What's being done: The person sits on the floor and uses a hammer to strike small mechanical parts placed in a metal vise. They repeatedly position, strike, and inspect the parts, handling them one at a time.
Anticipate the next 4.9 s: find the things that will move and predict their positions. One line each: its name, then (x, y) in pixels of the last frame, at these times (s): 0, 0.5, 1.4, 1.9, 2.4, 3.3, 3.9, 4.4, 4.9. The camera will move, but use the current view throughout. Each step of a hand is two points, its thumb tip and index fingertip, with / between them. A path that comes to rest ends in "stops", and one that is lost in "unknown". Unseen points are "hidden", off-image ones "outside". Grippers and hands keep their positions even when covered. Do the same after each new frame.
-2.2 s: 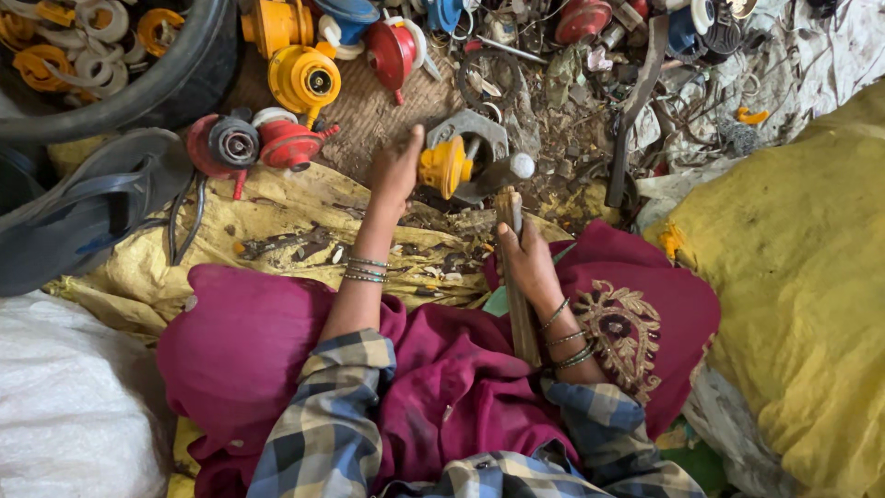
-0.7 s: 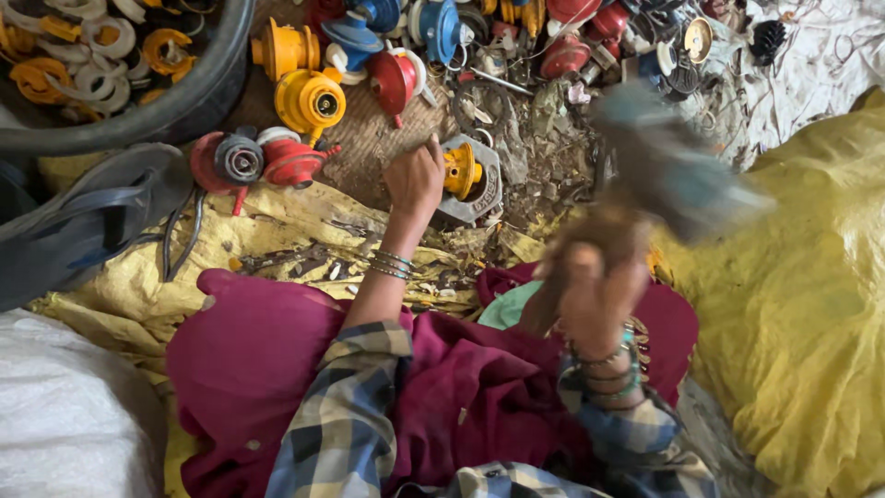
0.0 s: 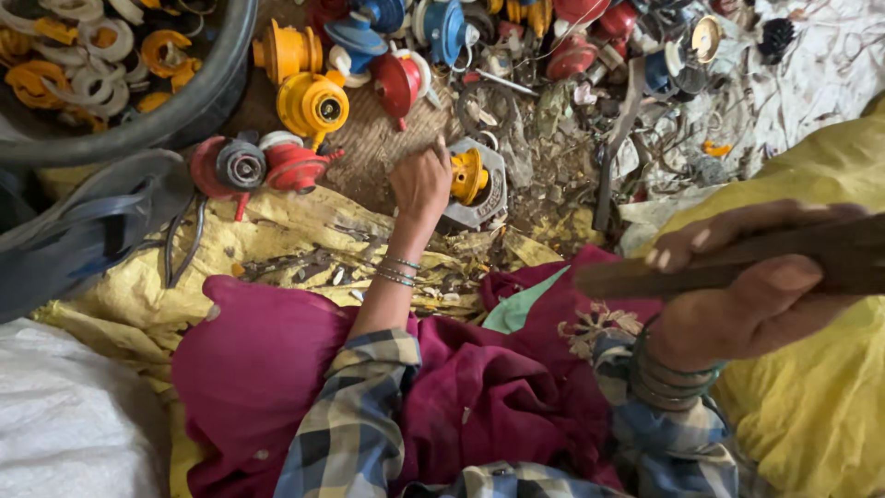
wooden-handled hammer: (816, 256) (709, 228) (825, 293) (741, 229) (595, 235) (486, 272) (489, 268) (501, 270) (508, 270)
yellow gas regulator body: (465, 177) (465, 179) (462, 177) (462, 177) (468, 122) (477, 121) (415, 207) (432, 202) (433, 194)
left hand: (442, 139)/(435, 168) (445, 139)/(434, 170) (401, 105)/(398, 121) (380, 102)/(377, 110) (449, 146)/(435, 124) (471, 129)/(432, 78) (359, 177)/(406, 177) (396, 162)/(391, 163) (401, 155)/(409, 176)
right hand: (766, 291)/(732, 261) (673, 251)/(654, 236) (836, 308)/(820, 256) (691, 265)/(687, 249) (600, 252)/(592, 250) (496, 253)/(482, 258) (503, 236)/(490, 245) (512, 237)/(499, 245) (517, 234)/(504, 244)

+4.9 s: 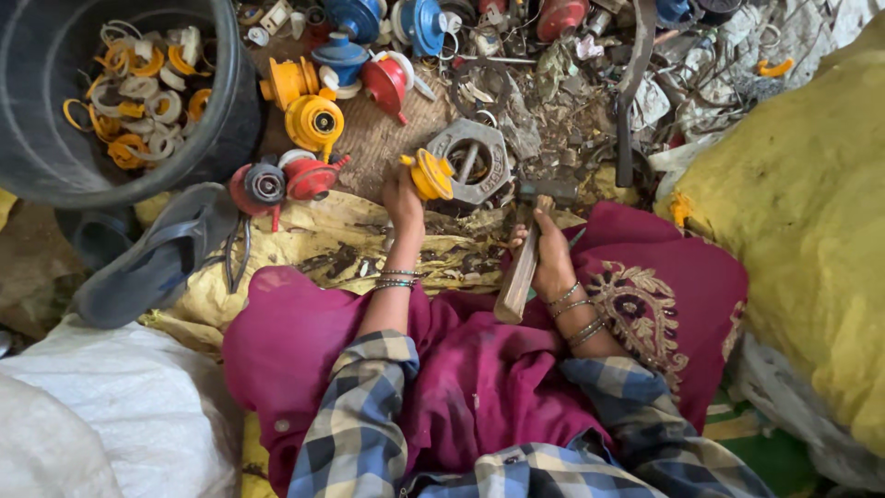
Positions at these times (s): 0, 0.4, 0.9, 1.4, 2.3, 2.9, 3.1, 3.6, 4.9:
wooden-handled hammer: (531, 241) (533, 239) (534, 240) (540, 223) (631, 196) (768, 201) (523, 234) (755, 183) (829, 211)
yellow gas regulator body: (429, 174) (441, 174) (439, 165) (453, 171) stops
left hand: (401, 146)/(416, 164) (413, 144)/(412, 164) (412, 146)/(416, 169) (427, 153)/(430, 172) (440, 149)/(442, 167) stops
right hand: (535, 202)/(524, 215) (536, 201)/(528, 209) (537, 203)/(527, 214) (526, 221)/(528, 220) (588, 210)/(609, 182) (669, 226)/(694, 170) (510, 225)/(524, 206) (633, 190)/(653, 160) (735, 219)/(735, 194)

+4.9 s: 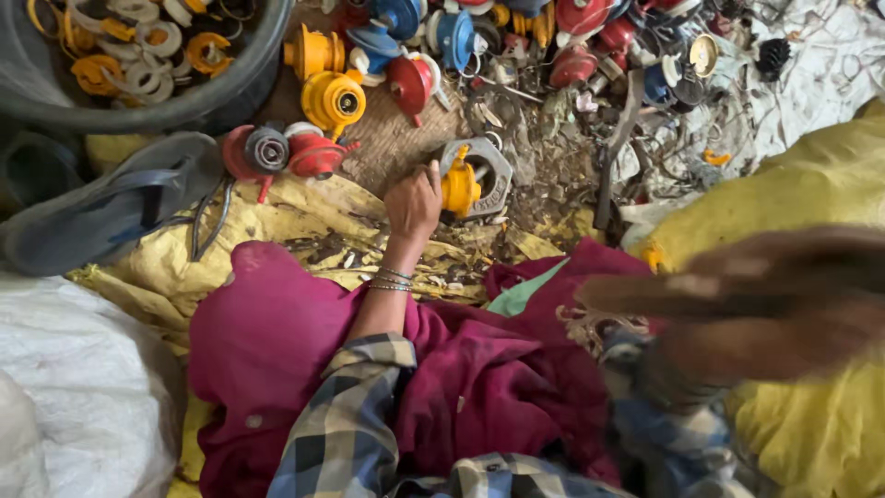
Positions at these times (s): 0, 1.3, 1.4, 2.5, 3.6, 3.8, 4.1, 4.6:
wooden-handled hammer: (802, 284) (803, 268) (836, 278) (631, 236) (509, 250) (538, 249) (818, 293) (730, 238)
yellow gas regulator body: (458, 187) (457, 187) (457, 187) (458, 189) (466, 193) (473, 202) (454, 185) (455, 186)
left hand: (435, 162)/(428, 182) (437, 160)/(428, 181) (437, 162)/(428, 182) (436, 161)/(427, 181) (453, 175)/(443, 189) (453, 172)/(443, 190) (429, 157)/(423, 180) (431, 161)/(424, 182)
right hand: (727, 279)/(726, 257) (744, 261)/(732, 248) (767, 254)/(775, 241) (623, 272)/(610, 277) (511, 252)/(524, 249) (538, 267)/(537, 270) (752, 266)/(756, 251) (700, 275)/(690, 272)

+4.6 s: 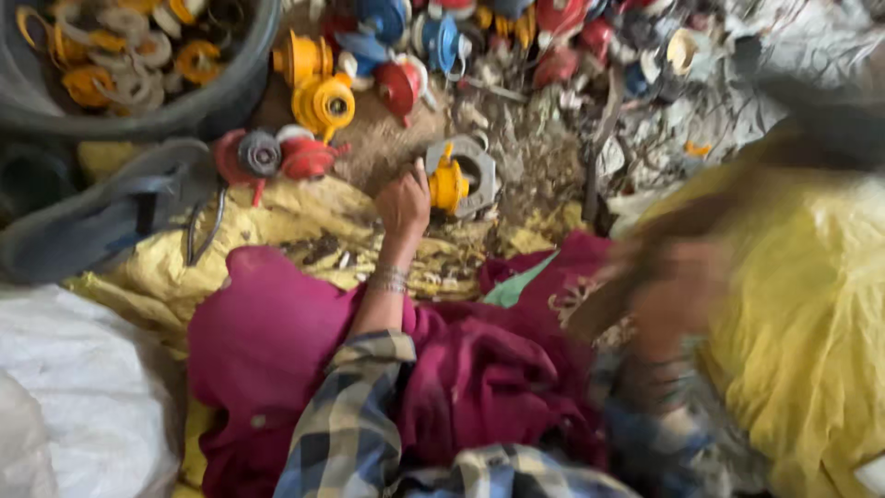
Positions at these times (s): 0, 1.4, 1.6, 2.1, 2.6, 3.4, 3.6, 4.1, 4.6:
wooden-handled hammer: (705, 221) (508, 254) (508, 254) (508, 253) (739, 273) (675, 250) (531, 258) (639, 247) (753, 260)
yellow gas regulator body: (445, 184) (444, 192) (443, 198) (453, 197) (457, 196) (461, 200) (459, 196) (460, 199) (446, 190)
left hand: (421, 161)/(415, 182) (423, 167)/(419, 187) (423, 170)/(415, 194) (430, 169)/(425, 192) (436, 172)/(431, 195) (441, 176)/(432, 203) (439, 176)/(430, 203) (436, 173)/(430, 197) (422, 166)/(417, 189)
right hand: (680, 258)/(670, 256) (502, 249)/(503, 262) (501, 249)/(502, 261) (495, 252)/(498, 252) (670, 298)/(659, 261) (592, 263)/(590, 249) (523, 266)/(521, 264) (567, 261)/(569, 252) (711, 294)/(689, 280)

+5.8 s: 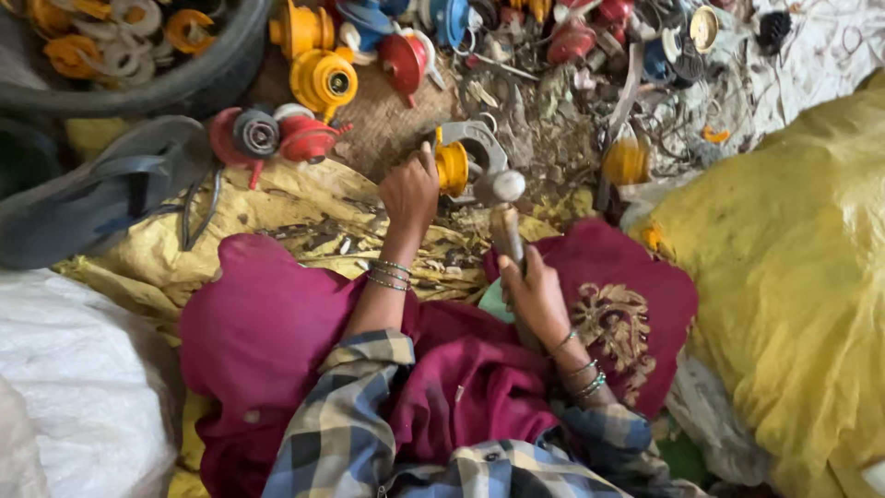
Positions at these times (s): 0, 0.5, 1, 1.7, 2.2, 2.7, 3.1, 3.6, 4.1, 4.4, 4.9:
wooden-handled hammer: (510, 249) (525, 248) (481, 245) stops
yellow gas regulator body: (449, 166) (443, 157) (435, 160) (434, 163) (433, 163) (446, 144) (448, 134) (473, 124) (469, 155) (465, 177) (466, 176)
yellow round regulator cap: (625, 162) (625, 162) (625, 162) (605, 68) (628, 59) (562, 140) (440, 164) hidden hidden hidden hidden
black and silver diaphragm disc: hidden (452, 156) (439, 158) (440, 156) (441, 156) hidden hidden hidden (473, 151) (469, 175) (473, 174)
left hand: (428, 141)/(424, 168) (415, 130)/(430, 141) (416, 145)/(432, 164) (400, 147)/(421, 172) (402, 143)/(423, 170) (434, 127)/(439, 134) (414, 107)/(434, 138) (461, 106)/(463, 105) (434, 126)/(483, 128) (427, 146)/(462, 149) (433, 147)/(459, 171)
right hand: (503, 260)/(511, 257) (529, 231)/(511, 251) (511, 223)/(516, 198) (592, 75)/(598, 54) (634, 43)/(630, 43) (581, 144)/(579, 135) (484, 156)/(476, 136) (506, 175)/(497, 151) (528, 173)/(528, 156) (514, 185)/(523, 162) (494, 204)/(496, 187)

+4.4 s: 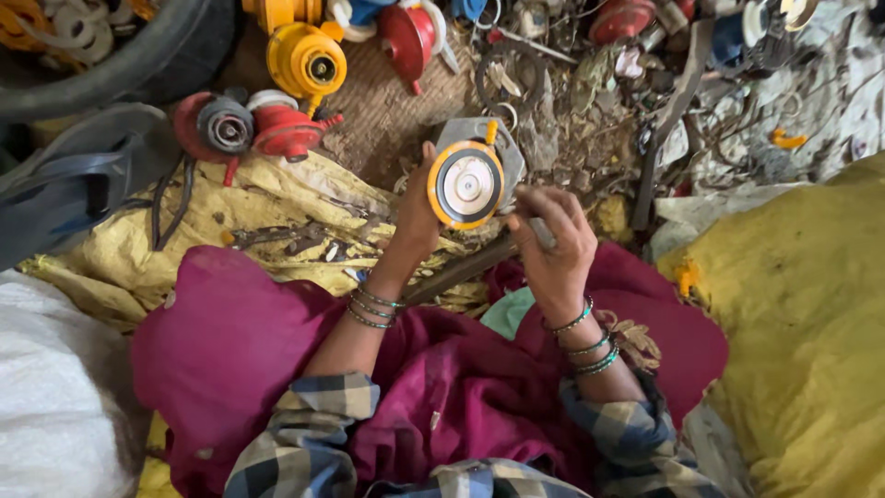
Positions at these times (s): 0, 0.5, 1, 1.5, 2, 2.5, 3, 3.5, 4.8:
yellow gas regulator body: (465, 187) (465, 186) (474, 192) (476, 193) (483, 202) (467, 176) (458, 164) (427, 126) (481, 193)
black and silver diaphragm disc: (469, 184) (473, 185) (485, 191) (488, 192) (500, 195) (484, 220) (523, 210) (454, 305) hidden
left hand: (423, 149)/(464, 153) (430, 151)/(458, 179) (443, 157)/(462, 197) (447, 159)/(475, 188) (458, 165)/(484, 199) (435, 151)/(459, 172) (420, 143)/(444, 170) (404, 125)/(426, 144) (463, 163)/(459, 174)
right hand: (510, 215)/(522, 191) (485, 235)/(487, 219) (481, 234)/(483, 220) (484, 231)/(489, 218) (506, 227)/(510, 215) (500, 240)/(506, 235) (564, 192)/(536, 187) (437, 303)/(415, 289) (525, 204)/(507, 170)

